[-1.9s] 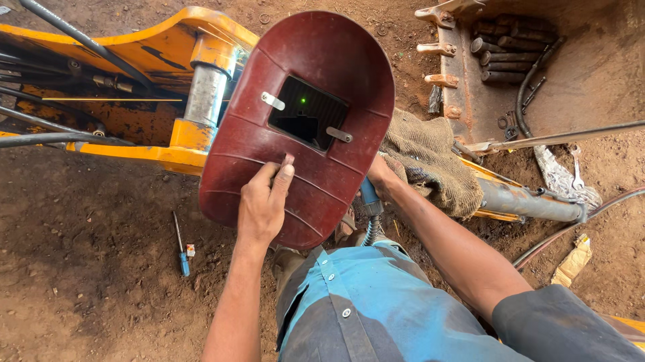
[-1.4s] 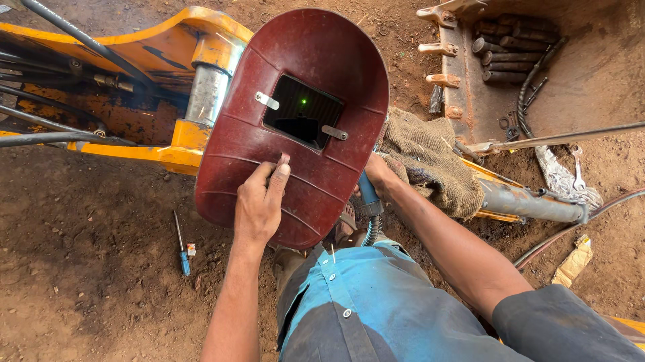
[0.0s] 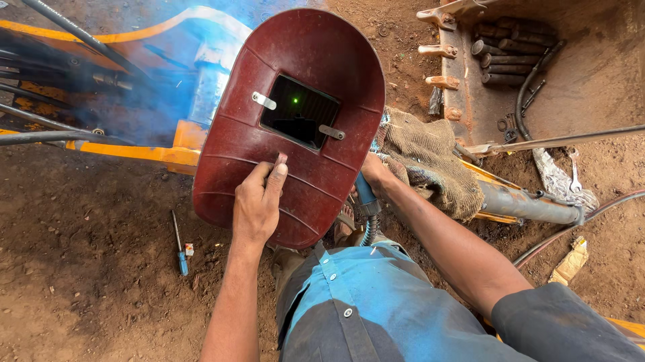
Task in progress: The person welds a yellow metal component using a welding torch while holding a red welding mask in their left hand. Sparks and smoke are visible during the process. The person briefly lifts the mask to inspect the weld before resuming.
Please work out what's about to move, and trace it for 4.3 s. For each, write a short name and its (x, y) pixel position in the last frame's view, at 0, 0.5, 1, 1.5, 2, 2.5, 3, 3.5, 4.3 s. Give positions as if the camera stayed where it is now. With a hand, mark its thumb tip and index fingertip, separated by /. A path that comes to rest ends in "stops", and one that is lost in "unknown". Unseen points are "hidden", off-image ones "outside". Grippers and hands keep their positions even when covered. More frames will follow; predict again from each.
red welding mask: (290, 128) (286, 129) (280, 128) (160, 116) (197, 117) (199, 121) (201, 122) (233, 122) (307, 138)
welding torch with blue handle: (363, 186) (360, 184) (356, 182) (364, 170) (358, 168) (359, 170) (360, 169) (358, 167) (368, 199)
left hand: (284, 162)/(284, 181) (279, 164)/(279, 184) (275, 165)/(277, 186) (184, 161)/(207, 177) (211, 162)/(230, 181) (212, 163)/(231, 182) (214, 166)/(232, 185) (239, 162)/(250, 183) (298, 170)/(294, 185)
right hand: (357, 149)/(346, 166) (348, 149)/(342, 157) (344, 146)/(337, 155) (373, 154)/(354, 174) (365, 153)/(348, 174) (367, 155)/(351, 176) (368, 153)/(351, 174) (366, 152)/(350, 171) (357, 162)/(353, 168)

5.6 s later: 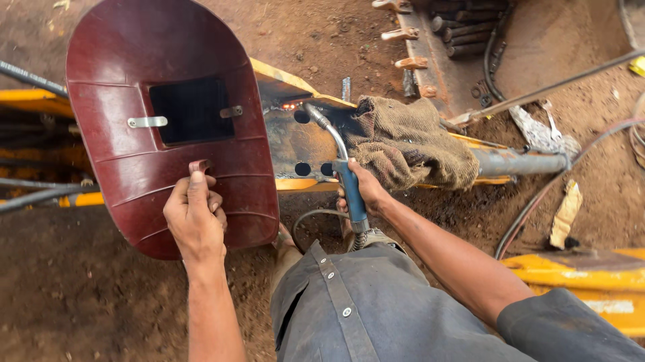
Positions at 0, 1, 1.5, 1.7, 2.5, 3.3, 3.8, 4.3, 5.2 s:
red welding mask: (174, 128) (211, 118) (288, 136) (287, 134) (159, 111) (144, 114) (171, 113) (253, 123) (262, 128)
welding torch with blue handle: (347, 176) (344, 173) (355, 208) (355, 207) (350, 178) (321, 178) (316, 174) (329, 201) (333, 205)
left hand: (194, 171)/(214, 188) (212, 158)/(226, 177) (275, 166)/(275, 181) (274, 166)/(275, 179) (175, 154)/(197, 172) (162, 155)/(187, 174) (182, 155)/(203, 175) (244, 160)/(249, 180) (252, 163)/(254, 182)
right hand: (354, 159)/(336, 178) (350, 154)/(333, 176) (343, 167)/(339, 176) (340, 168)/(338, 177) (359, 162)/(340, 183) (327, 161)/(316, 183) (321, 155)/(312, 179) (315, 163)/(314, 170) (315, 172)/(316, 178)

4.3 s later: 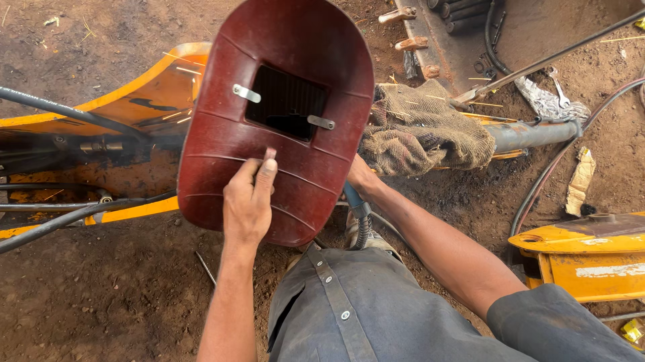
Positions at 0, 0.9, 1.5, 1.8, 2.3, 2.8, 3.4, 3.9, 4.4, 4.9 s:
red welding mask: (276, 120) (285, 124) (284, 124) (284, 125) (286, 118) (230, 87) (187, 111) (150, 145) (184, 125) (213, 119)
welding torch with blue handle: (351, 193) (354, 197) (355, 197) (354, 197) (358, 189) (387, 133) (393, 136) (361, 153) stops
left hand: (271, 159)/(275, 179) (278, 162)/(280, 180) (277, 160)/(280, 179) (277, 161)/(279, 180) (280, 155)/(282, 172) (290, 89)/(295, 89) (203, 146)/(218, 156) (172, 178)/(198, 192) (200, 162)/(219, 177) (220, 157)/(235, 173)
right hand: (334, 155)/(332, 162) (334, 164)/(334, 171) (337, 159)/(338, 164) (340, 159)/(340, 163) (346, 153)/(339, 169) (392, 135)/(382, 144) (391, 134)/(389, 141) (356, 155)/(364, 156) (355, 159)/(365, 161) (355, 157)/(364, 164)

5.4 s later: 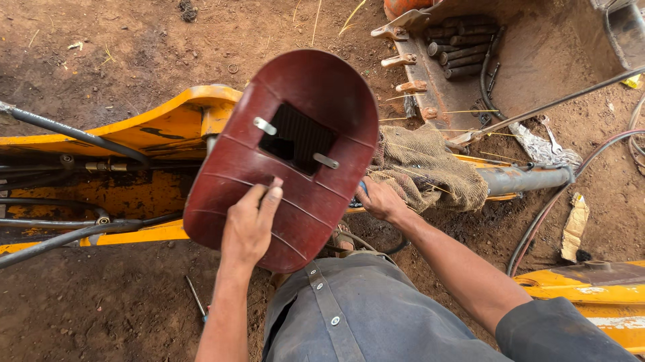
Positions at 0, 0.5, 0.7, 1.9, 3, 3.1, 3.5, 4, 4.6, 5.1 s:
red welding mask: (283, 161) (297, 170) (298, 170) (300, 171) (298, 172) (298, 172) (297, 171) (191, 136) (180, 145) (224, 146)
left hand: (275, 187)/(277, 187) (289, 191)/(283, 206) (289, 191)/(283, 213) (291, 192)/(285, 212) (289, 194)/(283, 213) (290, 193)/(283, 213) (290, 194)/(282, 210) (209, 178)/(225, 193) (197, 183)/(215, 200) (229, 185)/(239, 201)
right hand: (355, 184)/(362, 189) (354, 196)/(351, 193) (353, 196)/(354, 196) (358, 196)/(356, 194) (361, 196)/(358, 197) (360, 194)/(359, 198) (358, 190)/(364, 197) (366, 187)/(372, 192) (350, 186)/(357, 194) (343, 181)/(352, 190)

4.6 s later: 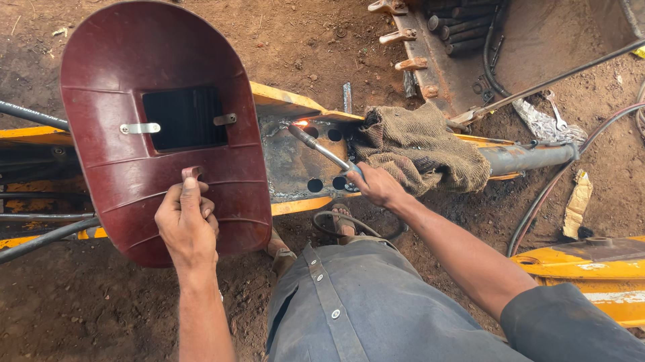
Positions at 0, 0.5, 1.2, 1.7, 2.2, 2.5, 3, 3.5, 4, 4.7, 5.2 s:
red welding mask: (166, 136) (214, 135) (282, 153) (282, 155) (284, 154) (285, 154) (286, 154) (249, 135) (167, 130) (278, 146) (292, 154)
left hand: (187, 175)/(208, 192) (221, 175)/(233, 191) (274, 183)/(272, 197) (275, 184)/(271, 199) (276, 183)/(271, 201) (277, 183)/(272, 198) (277, 183)/(274, 201) (248, 172)/(253, 192) (188, 174)/(211, 190) (270, 180)/(270, 179) (284, 185)/(279, 198)
right hand: (349, 172)/(356, 179) (341, 166)/(350, 176) (339, 180)/(343, 181) (346, 183)/(342, 179) (343, 181)/(347, 181) (348, 179)/(345, 177) (355, 181)/(348, 178) (355, 173)/(363, 177) (357, 172)/(363, 182) (355, 171)/(359, 181) (348, 181)/(350, 183)

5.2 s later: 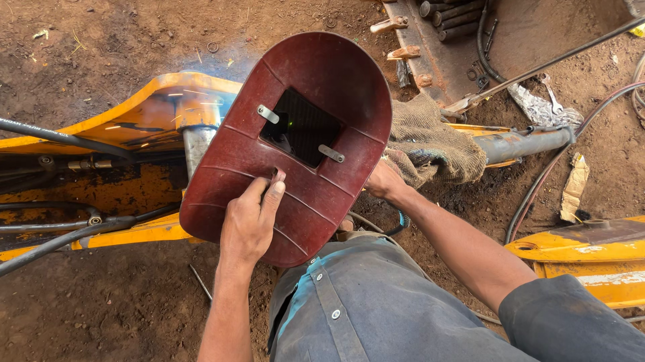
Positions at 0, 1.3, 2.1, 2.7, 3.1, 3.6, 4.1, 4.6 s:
red welding mask: (287, 149) (286, 150) (136, 132) (140, 136) (209, 129) (279, 143) (279, 148) (279, 149)
welding torch with blue handle: hidden hidden (370, 163) (352, 162) (348, 159) hidden hidden hidden
left hand: (280, 180)/(276, 194) (279, 182)/(275, 196) (163, 180)/(191, 197) (173, 181)/(196, 198) (218, 177)/(228, 191) (270, 184)/(268, 195) stops
right hand: (345, 173)/(346, 175) (362, 172)/(358, 173) (366, 163)/(370, 174) (348, 162)/(357, 176) (344, 159)/(355, 174) (346, 168)/(343, 174) (347, 172)/(344, 176) (348, 176)/(345, 177)

